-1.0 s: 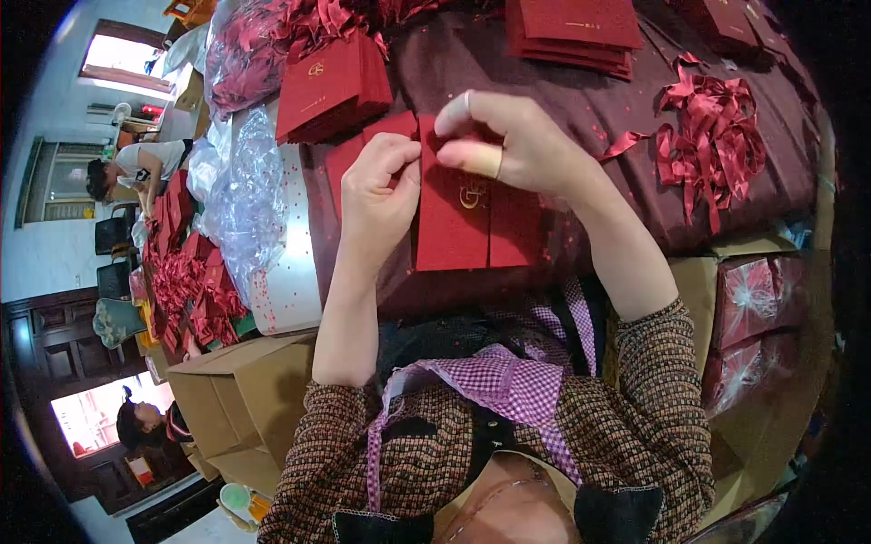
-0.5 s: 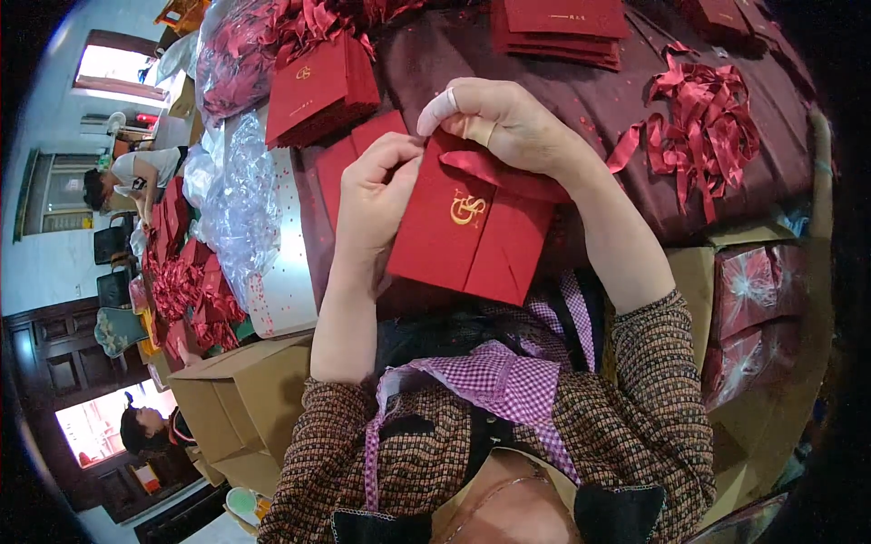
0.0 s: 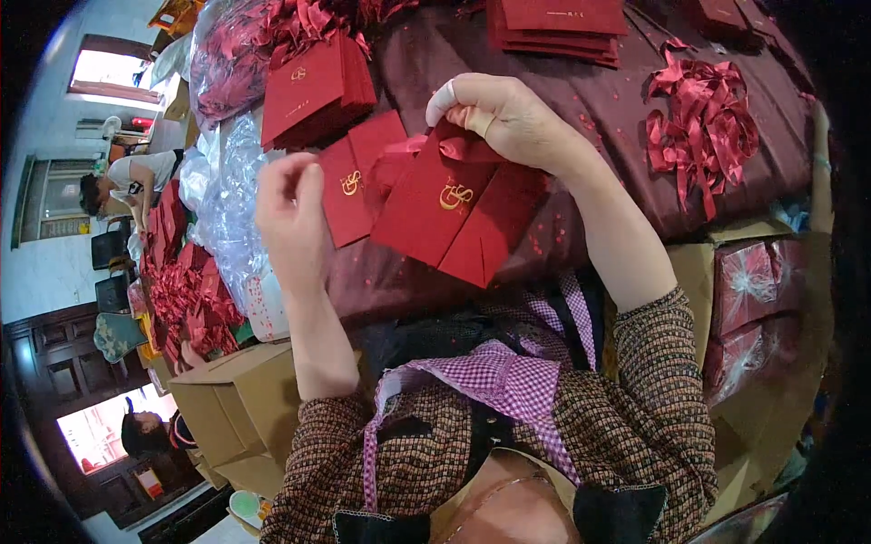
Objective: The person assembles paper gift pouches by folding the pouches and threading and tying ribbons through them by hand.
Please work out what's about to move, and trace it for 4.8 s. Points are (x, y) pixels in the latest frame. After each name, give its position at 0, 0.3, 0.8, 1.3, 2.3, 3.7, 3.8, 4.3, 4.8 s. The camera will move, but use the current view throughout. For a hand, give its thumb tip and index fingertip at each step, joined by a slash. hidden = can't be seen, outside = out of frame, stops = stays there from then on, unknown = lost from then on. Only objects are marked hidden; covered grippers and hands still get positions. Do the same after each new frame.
red paper pouch with gold logo: (457, 207) (454, 200) (398, 174) (426, 153) (423, 128) (436, 122) (433, 130) (493, 218) (485, 235)
red satin ribbon: (463, 150) (448, 144) (405, 114) (413, 86) (414, 85) (439, 87) (430, 94) (463, 192) (408, 156)
left hand: (320, 170)/(320, 164) (396, 193)/(384, 189) (333, 177)/(338, 189) (366, 161)/(371, 163) (382, 151)/(389, 135) (405, 158)/(406, 146) (404, 164)/(403, 156) (428, 196)/(430, 195) (344, 149)/(370, 144)
right hand: (453, 115)/(437, 123) (444, 114)/(423, 109) (469, 102)/(458, 89) (523, 80)/(462, 54) (433, 143)/(424, 137) (437, 150)/(442, 146) (432, 156)/(438, 143) (451, 166)/(451, 149) (458, 162)/(469, 156)

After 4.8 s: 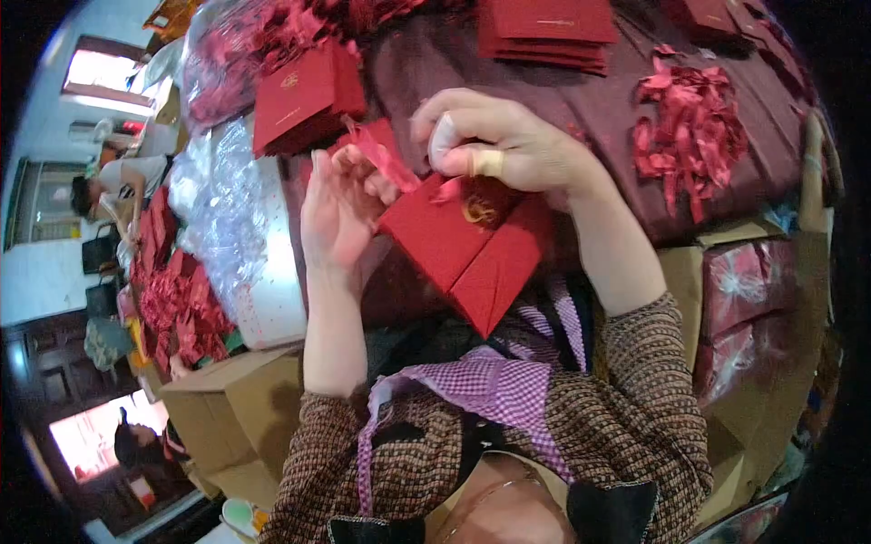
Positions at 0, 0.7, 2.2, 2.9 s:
red paper pouch with gold logo: (471, 242) (444, 195) (430, 191) (434, 189)
red satin ribbon: hidden hidden (503, 120) (561, 162)
left hand: (333, 159)/(358, 155) (375, 170)/(372, 155) (385, 166)/(389, 159) (392, 165)/(394, 153)
right hand: (443, 172)/(454, 165) (565, 91)/(560, 65) (489, 82)/(489, 68) (490, 94)/(498, 85)

